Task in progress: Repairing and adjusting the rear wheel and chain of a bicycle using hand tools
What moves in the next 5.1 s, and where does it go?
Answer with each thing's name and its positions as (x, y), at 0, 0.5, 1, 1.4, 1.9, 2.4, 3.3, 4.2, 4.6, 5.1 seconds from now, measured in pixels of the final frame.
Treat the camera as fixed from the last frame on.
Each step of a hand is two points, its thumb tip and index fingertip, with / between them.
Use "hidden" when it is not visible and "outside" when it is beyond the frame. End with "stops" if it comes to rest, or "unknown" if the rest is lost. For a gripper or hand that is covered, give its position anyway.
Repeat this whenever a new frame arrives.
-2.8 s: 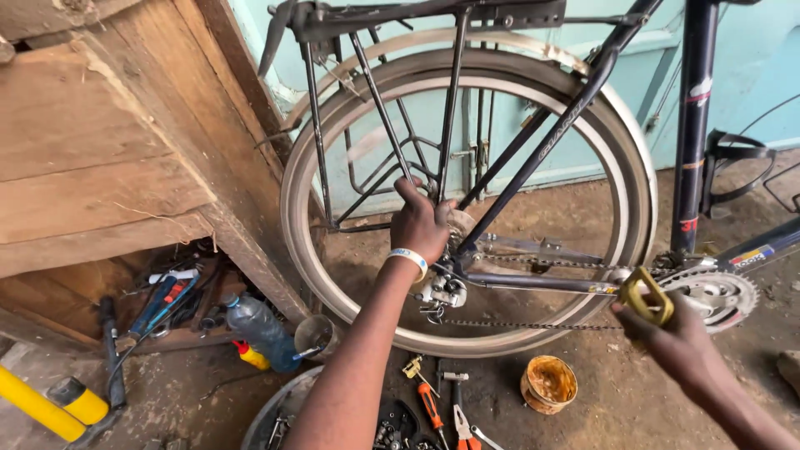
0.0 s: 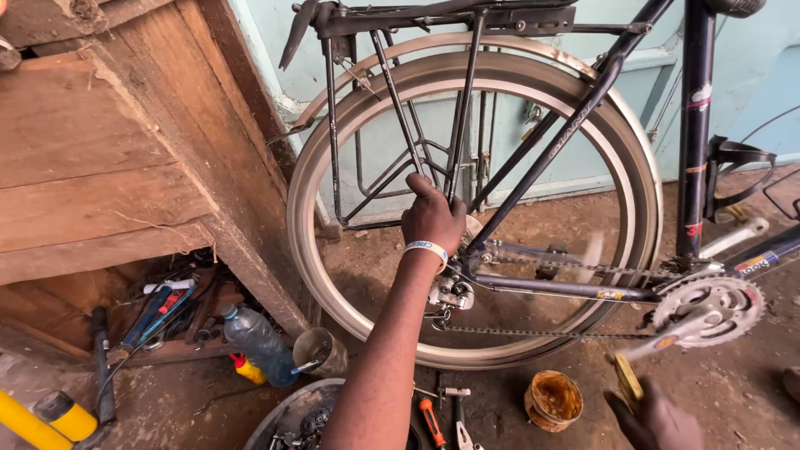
dark blue bicycle: (562, 138) (567, 136) (560, 142) (559, 138) (568, 139) (551, 146) (555, 159) (564, 163) (560, 162) (566, 162)
yellow pedal with crank: (629, 378) (733, 268) outside (675, 408) (627, 348) (712, 415) (684, 423) stops
left hand: (454, 198)/(432, 187) (458, 198)/(435, 184) (460, 200)/(434, 180) (457, 200)/(430, 182) (463, 199)/(434, 181) (460, 204)/(430, 184) (450, 222)/(426, 206) (447, 234)/(410, 213) (442, 228)/(407, 206) (463, 217)/(430, 220)
right hand: (605, 400)/(638, 391) (716, 255)/(719, 250) outside (652, 434)/(686, 421) (594, 365)/(622, 356) (696, 444)/(733, 432) (662, 403)/(698, 400) (730, 184)/(740, 176) (677, 176)/(679, 156) (660, 168)/(673, 166)

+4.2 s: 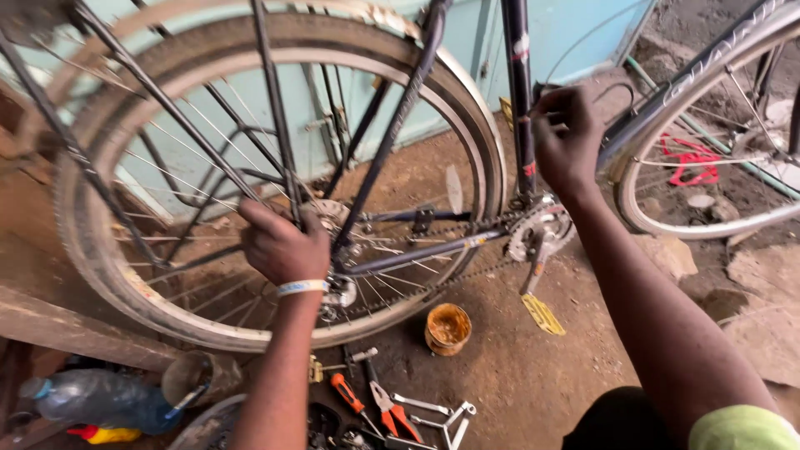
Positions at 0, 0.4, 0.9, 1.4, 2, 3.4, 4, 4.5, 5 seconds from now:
left hand: (299, 216)/(245, 203) (291, 211)/(237, 198) (306, 197)/(269, 209) (80, 172)/(120, 179) outside outside (139, 109)/(13, 101) (133, 103)/(14, 102) (153, 101)/(42, 103)
right hand: (538, 115)/(543, 107) (498, 114)/(496, 94) (484, 107)/(494, 104) (469, 114)/(477, 97) (481, 115)/(479, 102) (478, 121)/(485, 107) (477, 127)/(488, 108) (476, 127)/(485, 109) (472, 128)/(481, 110)

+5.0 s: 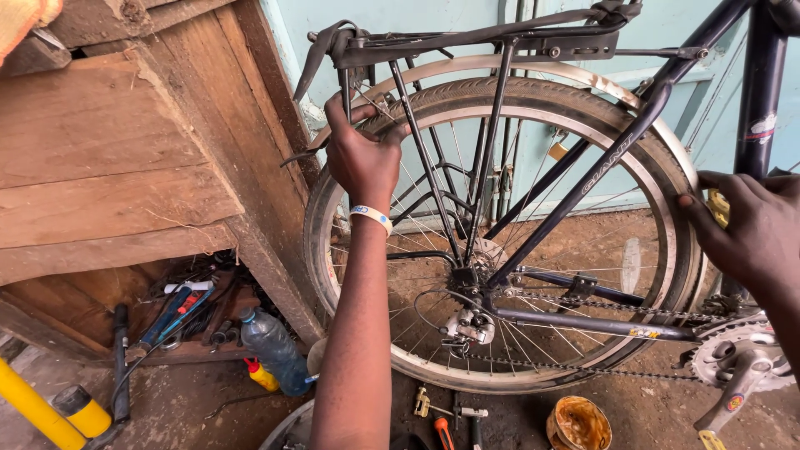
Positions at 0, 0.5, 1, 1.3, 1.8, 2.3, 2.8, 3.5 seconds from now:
left hand: (412, 123)/(356, 113) (410, 117)/(350, 108) (379, 137)/(356, 101) (378, 123)/(358, 109) (381, 113)/(356, 109) (398, 120)/(361, 110) (415, 118)/(362, 119) (418, 107)/(358, 98)
right hand: (684, 196)/(700, 181) (684, 196)/(699, 178) (686, 194)/(702, 181) (684, 197)/(701, 180) (685, 195)/(701, 182) (686, 194)/(702, 183) (687, 196)/(702, 177) (706, 194)/(710, 174)

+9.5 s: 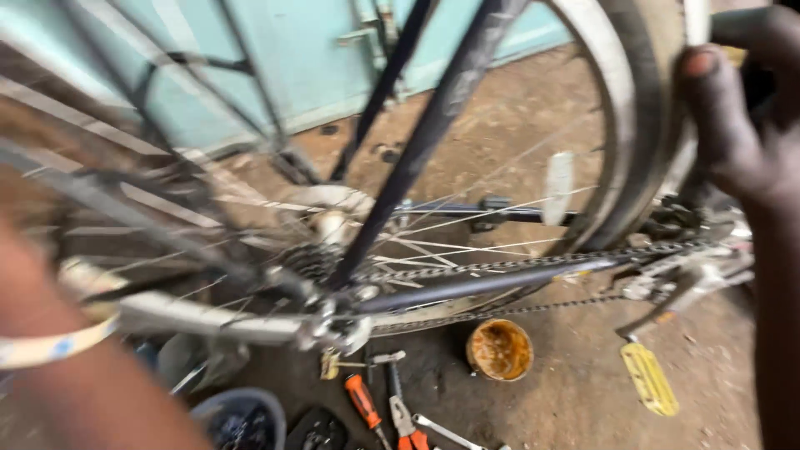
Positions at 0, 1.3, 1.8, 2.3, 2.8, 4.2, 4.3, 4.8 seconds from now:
dark blue bicycle: (460, 87) (442, 93) (467, 92) (494, 63) (484, 74) (468, 36) (472, 30) (452, 73)

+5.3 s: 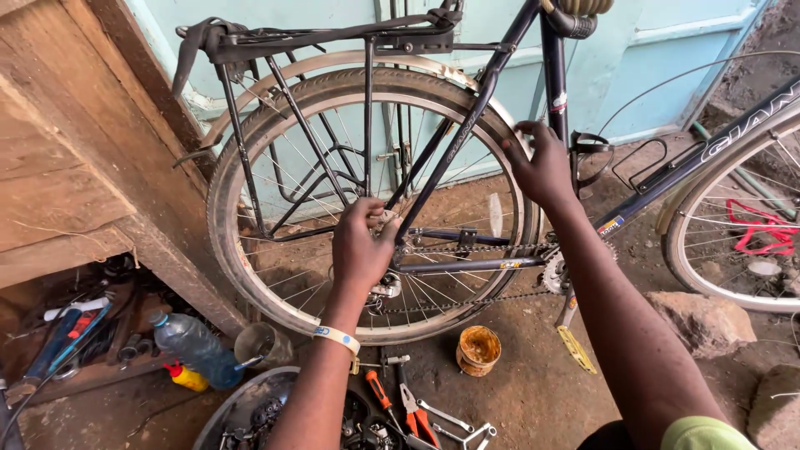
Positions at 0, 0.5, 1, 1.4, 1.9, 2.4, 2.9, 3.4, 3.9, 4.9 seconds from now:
left hand: (396, 224)/(383, 205) (407, 231)/(411, 214) stops
right hand: (503, 141)/(521, 128) (525, 152)/(525, 143) (520, 157)/(521, 146) (529, 161)/(525, 149) (527, 161)/(522, 148) (530, 159)/(524, 137) (523, 171)/(523, 140) (520, 170)/(521, 139) (516, 159)/(521, 136) (517, 158)/(521, 137)

